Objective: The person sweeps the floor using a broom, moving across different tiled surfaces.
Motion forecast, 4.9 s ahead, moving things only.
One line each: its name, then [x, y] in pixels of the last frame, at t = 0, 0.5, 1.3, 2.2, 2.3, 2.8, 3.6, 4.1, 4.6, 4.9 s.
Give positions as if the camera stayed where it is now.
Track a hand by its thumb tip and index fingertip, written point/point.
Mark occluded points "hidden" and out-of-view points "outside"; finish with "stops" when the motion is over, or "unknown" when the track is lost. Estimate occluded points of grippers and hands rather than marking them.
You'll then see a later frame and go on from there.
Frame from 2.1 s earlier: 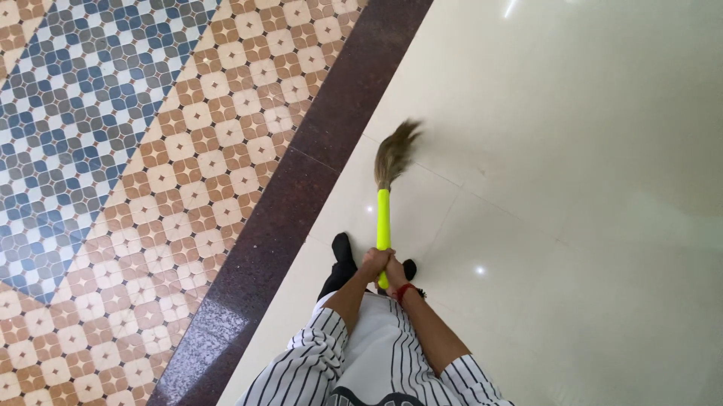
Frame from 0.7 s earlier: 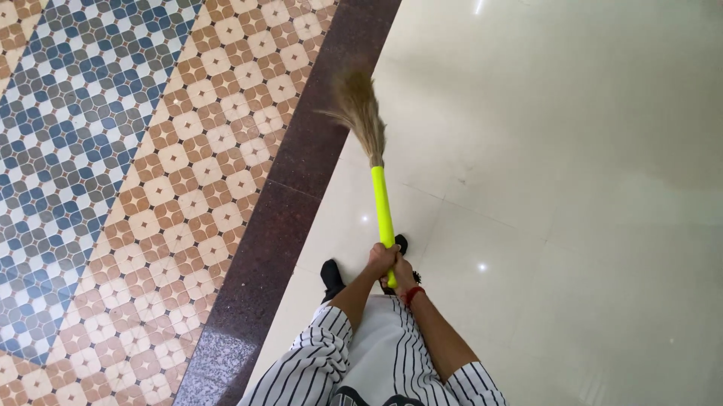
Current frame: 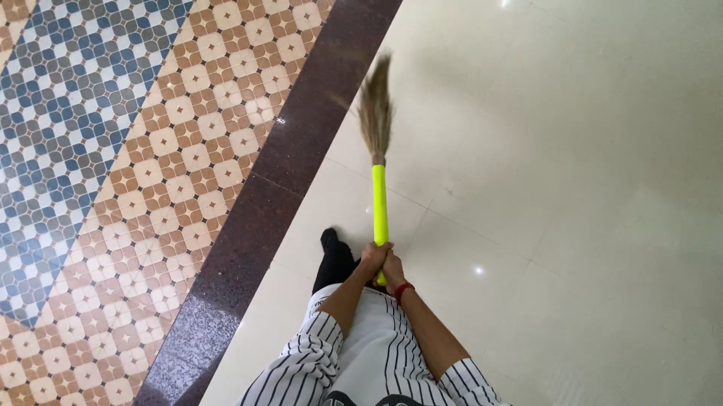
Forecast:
grass broom with neon yellow handle: [378, 173] [362, 140] [387, 118] [419, 97] [415, 107] [431, 78] [446, 63] [472, 36] [495, 1] outside
left hand: [392, 243]/[383, 251] [394, 208]/[385, 217] [399, 170]/[390, 182] [415, 164]/[406, 169] [416, 163]/[408, 171] [427, 144]/[420, 155] [456, 114]/[446, 127] [476, 83]/[466, 97] [495, 49]/[481, 65] [505, 39]/[492, 55]
right hand: [389, 246]/[374, 257] [394, 213]/[381, 226] [395, 173]/[380, 184] [411, 168]/[393, 176] [406, 167]/[392, 175] [419, 150]/[403, 159] [455, 116]/[436, 133] [472, 86]/[454, 100] [490, 49]/[472, 60] [505, 40]/[486, 53]

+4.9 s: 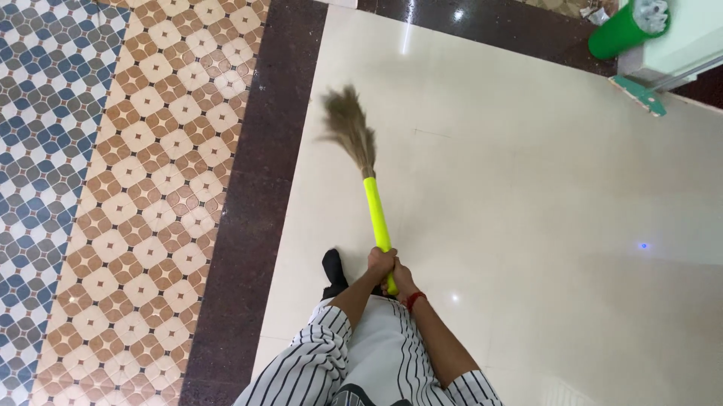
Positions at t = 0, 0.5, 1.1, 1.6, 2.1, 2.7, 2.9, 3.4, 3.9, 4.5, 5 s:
grass broom with neon yellow handle: [371, 186] [376, 164] [386, 151] [384, 137] [386, 101] [363, 76] [357, 42] [353, 42] [332, 27] [318, 11] [329, 32]
left hand: [396, 249]/[389, 258] [408, 219]/[402, 230] [422, 206]/[416, 218] [424, 180]/[416, 192] [417, 143]/[412, 157] [399, 106]/[395, 122] [406, 90]/[403, 108] [404, 73]/[402, 89] [380, 48]/[378, 68] [373, 30]/[375, 47] [374, 37]/[379, 54]
right hand: [396, 254]/[381, 267] [409, 224]/[398, 240] [422, 210]/[412, 226] [424, 183]/[416, 202] [416, 147]/[409, 165] [400, 108]/[398, 129] [410, 94]/[406, 114] [407, 77]/[406, 98] [380, 48]/[381, 69] [377, 31]/[379, 53] [373, 43]/[377, 59]

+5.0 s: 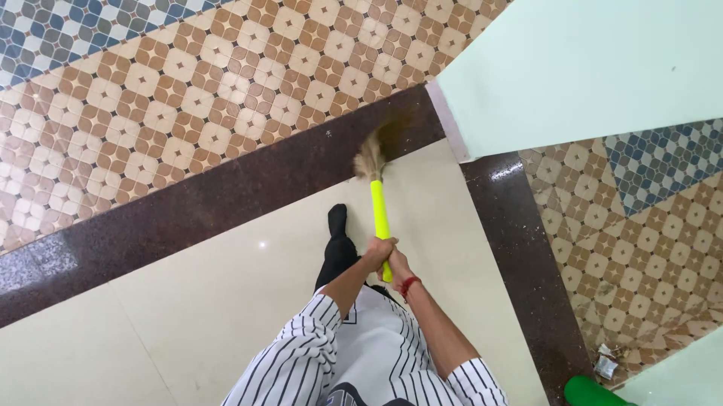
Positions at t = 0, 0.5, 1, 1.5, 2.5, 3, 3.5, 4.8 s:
grass broom with neon yellow handle: [376, 189] [368, 221] [356, 235] [319, 251] [283, 254] [248, 289] [231, 284] [160, 314]
left hand: [396, 237]/[390, 245] [387, 269]/[380, 275] [376, 285]/[370, 289] [340, 302]/[338, 307] [296, 317]/[294, 317] [265, 353]/[262, 351] [251, 362]/[251, 362] [161, 380]/[166, 379]
right hand: [389, 240]/[377, 252] [383, 270]/[371, 285] [375, 287]/[364, 303] [337, 304]/[326, 320] [291, 319]/[277, 334] [264, 356]/[251, 364] [249, 367]/[236, 377] [161, 378]/[147, 392]

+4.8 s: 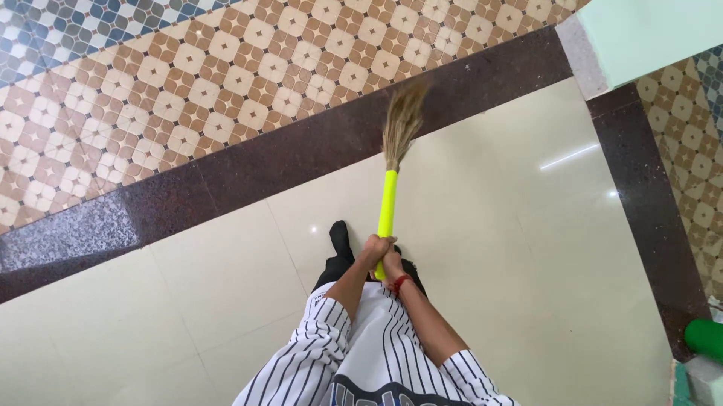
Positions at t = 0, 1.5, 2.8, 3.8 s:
grass broom with neon yellow handle: [391, 179] [346, 214] [302, 206] [262, 243]
left hand: [394, 238]/[386, 246] [372, 267]/[367, 275] [324, 273]/[321, 280] [290, 298]/[289, 305]
right hand: [389, 240]/[375, 254] [372, 272]/[358, 285] [323, 279]/[310, 295] [291, 304]/[280, 318]

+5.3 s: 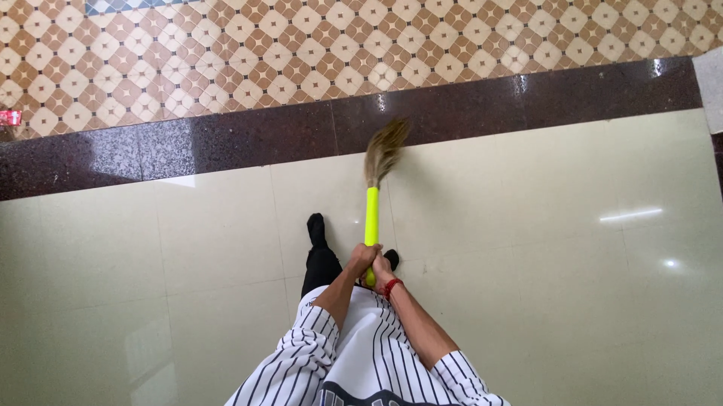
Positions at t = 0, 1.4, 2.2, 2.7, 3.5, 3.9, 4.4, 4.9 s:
grass broom with neon yellow handle: [373, 196] [291, 153] [271, 165] [241, 187] [185, 195] [185, 177] [160, 178] [133, 186]
left hand: [380, 242]/[373, 254] [297, 215]/[293, 224] [270, 229]/[268, 238] [236, 253]/[235, 259] [180, 244]/[182, 255] [165, 244]/[168, 252] [152, 246]/[155, 258] [147, 252]/[153, 261]
right hand: [378, 244]/[363, 258] [294, 220]/[280, 230] [267, 233]/[255, 243] [234, 259]/[220, 268] [177, 246]/[164, 259] [163, 248]/[149, 258] [150, 254]/[138, 267] [147, 257]/[139, 271]

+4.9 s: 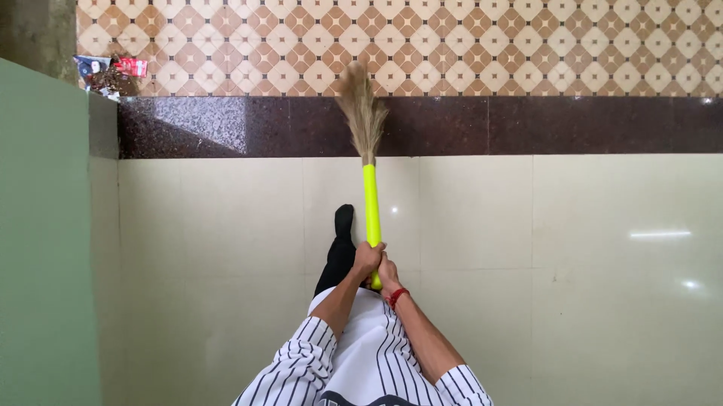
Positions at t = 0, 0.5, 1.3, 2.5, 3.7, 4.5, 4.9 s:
grass broom with neon yellow handle: [369, 174] [355, 193] [312, 198] [274, 137] [213, 89] [296, 69] [353, 72]
left hand: [385, 242]/[378, 250] [382, 244]/[376, 252] [365, 229]/[368, 239] [323, 153]/[332, 162] [258, 110]/[268, 121] [303, 111]/[302, 127] [335, 109]/[327, 123]
right hand: [385, 248]/[369, 260] [384, 248]/[372, 261] [367, 232]/[366, 251] [326, 156]/[333, 177] [258, 113]/[263, 135] [301, 115]/[291, 134] [330, 108]/[312, 114]

